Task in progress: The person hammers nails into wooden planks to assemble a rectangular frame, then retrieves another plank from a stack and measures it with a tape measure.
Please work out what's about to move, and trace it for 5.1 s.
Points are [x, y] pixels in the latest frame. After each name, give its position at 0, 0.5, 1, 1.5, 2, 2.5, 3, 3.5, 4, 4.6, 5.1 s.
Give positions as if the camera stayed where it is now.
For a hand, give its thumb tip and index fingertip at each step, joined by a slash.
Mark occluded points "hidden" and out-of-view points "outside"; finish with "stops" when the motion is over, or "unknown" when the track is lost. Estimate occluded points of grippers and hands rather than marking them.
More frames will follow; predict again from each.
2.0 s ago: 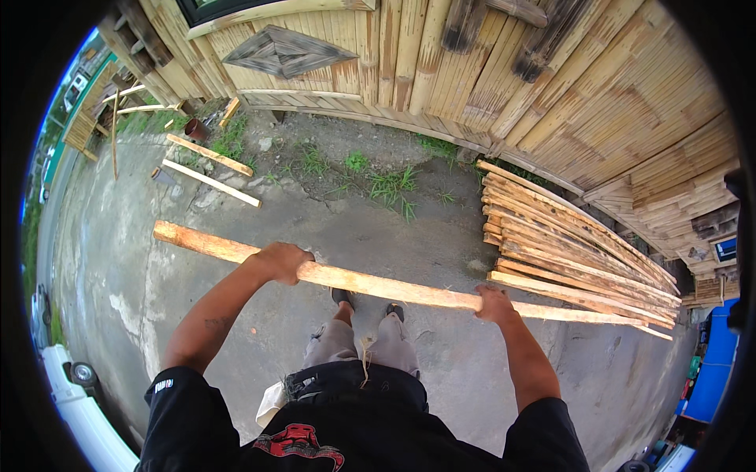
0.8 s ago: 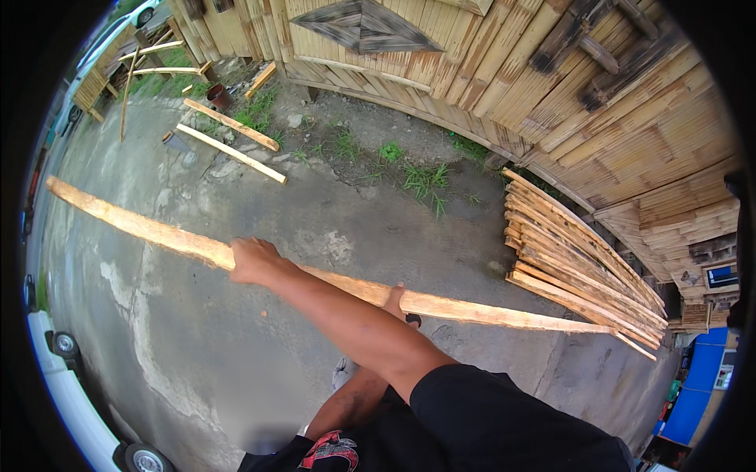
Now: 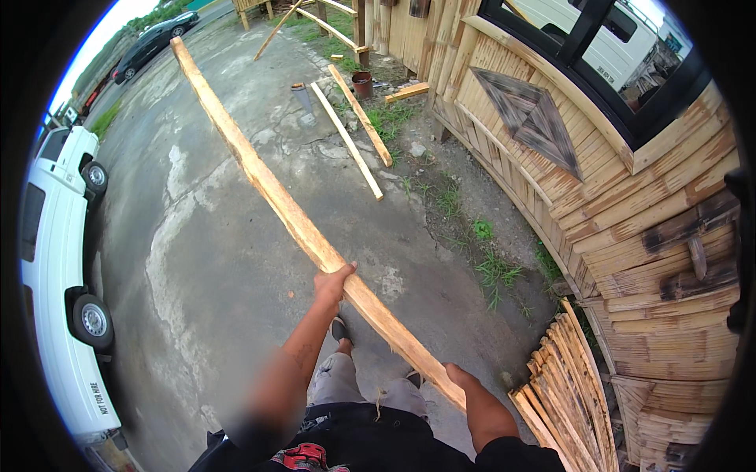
long wooden plank: [335, 265] [268, 147] [245, 101] [228, 63] [232, 43] [235, 26] [246, 14] [257, 3] outside outside outside
left hand: [353, 266]/[342, 269] [276, 142]/[261, 153] [249, 94]/[241, 103] [228, 59]/[223, 66] [229, 37]/[225, 42] [234, 24]/[232, 27] [245, 11]/[242, 15] outside/[255, 2] outside outside outside
right hand: [442, 365]/[440, 370] [365, 258]/[371, 268] [299, 175]/[306, 189] [253, 108]/[257, 119] [246, 83]/[246, 92] [236, 53]/[236, 59] [242, 36]/[242, 42] [251, 23]/[251, 28] [264, 10]/[262, 14] outside/[280, 2] outside

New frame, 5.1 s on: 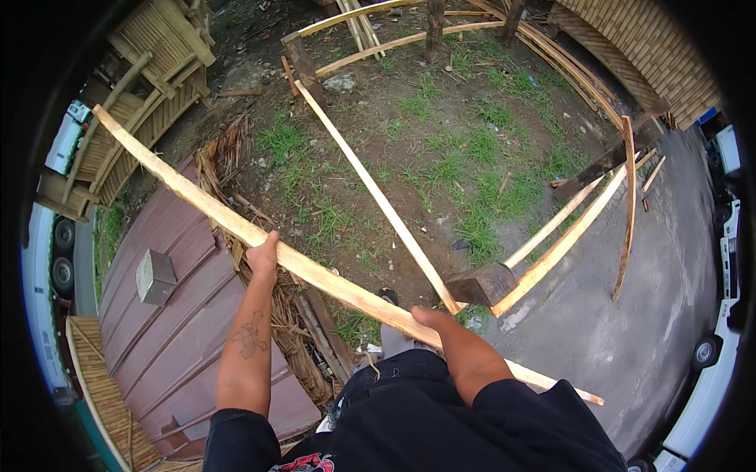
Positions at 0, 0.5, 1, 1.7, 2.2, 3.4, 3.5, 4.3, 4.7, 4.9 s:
long wooden plank: [310, 270] [298, 184] [334, 187] [337, 165] [344, 160] stops
left hand: [276, 233]/[268, 242] [280, 151]/[269, 164] [301, 139]/[299, 146] [331, 142]/[326, 149] [337, 135]/[330, 143] [350, 74]/[351, 77] [358, 74]/[359, 77] [471, 42]/[471, 44] [504, 39]/[502, 41] [507, 47]/[506, 48]
right hand: [409, 310]/[410, 316] [378, 236]/[382, 243] [365, 206]/[369, 217] [396, 232]/[391, 243] [391, 216]/[386, 224] [367, 78]/[366, 83] [372, 80]/[371, 86] [478, 53]/[479, 56] [518, 50]/[517, 52] [519, 60]/[518, 61]

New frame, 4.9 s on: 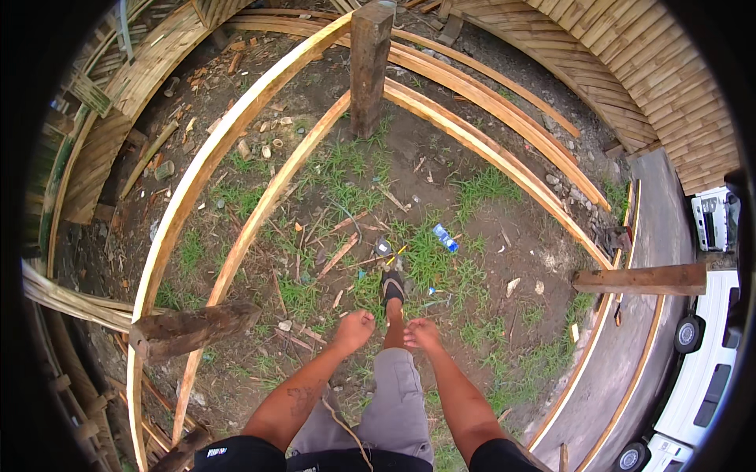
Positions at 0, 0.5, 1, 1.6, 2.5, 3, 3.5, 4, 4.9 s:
black and yellow tape measure: [383, 248] [381, 244] [369, 289] outside outside outside outside outside outside
yellow pencil: [397, 254] [404, 256] [383, 255] outside outside outside outside outside outside
left hand: [370, 321]/[369, 318] [390, 259]/[384, 243] [370, 281]/[363, 285] outside outside outside outside outside [122, 433]/[124, 432]
right hand: [408, 326]/[407, 323] [401, 259]/[402, 267] [384, 262]/[390, 262] outside outside outside outside outside outside

